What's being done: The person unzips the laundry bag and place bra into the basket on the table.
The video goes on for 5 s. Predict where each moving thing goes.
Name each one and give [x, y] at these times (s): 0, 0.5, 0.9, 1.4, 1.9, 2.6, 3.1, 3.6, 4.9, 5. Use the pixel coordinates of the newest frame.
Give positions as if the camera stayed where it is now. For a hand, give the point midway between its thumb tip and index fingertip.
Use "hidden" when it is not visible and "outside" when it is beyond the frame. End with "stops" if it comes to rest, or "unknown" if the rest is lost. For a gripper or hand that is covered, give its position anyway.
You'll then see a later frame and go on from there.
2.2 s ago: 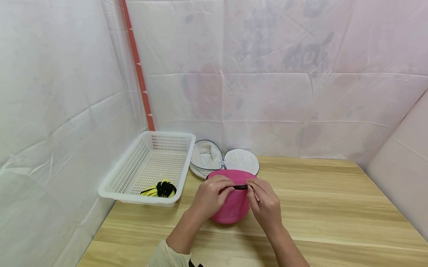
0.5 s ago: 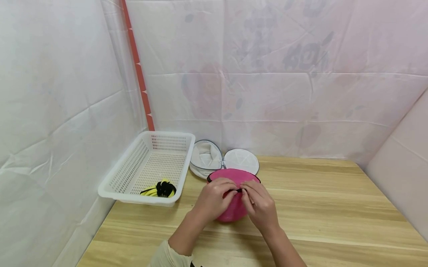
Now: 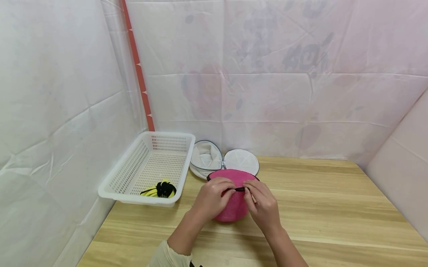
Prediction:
left hand: [242, 191] [240, 190] [246, 191] [245, 192] [236, 190] [231, 187] [227, 189] [231, 198] [243, 186] [243, 183]
right hand: [253, 189] [254, 188] [249, 191] [251, 190] [261, 187] [253, 194] [251, 197] [266, 185] [257, 191] [258, 191]

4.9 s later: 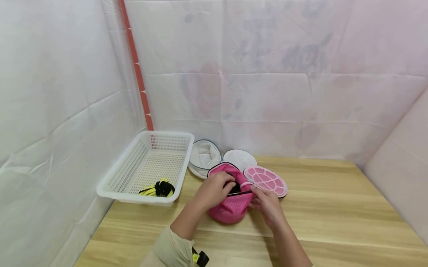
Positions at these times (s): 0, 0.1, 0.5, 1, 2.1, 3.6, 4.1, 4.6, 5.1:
black bra: [234, 188] [234, 188] [235, 186] [235, 186] [238, 187] [152, 166] [143, 181] [143, 183] [139, 184]
left hand: [241, 186] [242, 182] [244, 189] [241, 189] [246, 191] [158, 170] [148, 183] [154, 174] [210, 171]

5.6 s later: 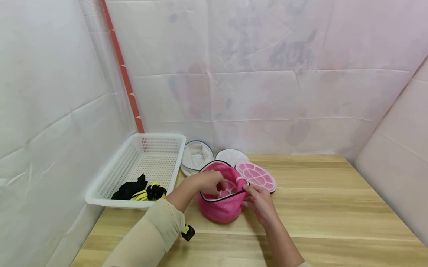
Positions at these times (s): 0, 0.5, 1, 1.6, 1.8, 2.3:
black bra with white tag: [217, 196] [217, 196] [220, 203] [225, 187] [227, 180] [209, 163]
left hand: [228, 195] [225, 204] [222, 210] [234, 194] [236, 188] [220, 168]

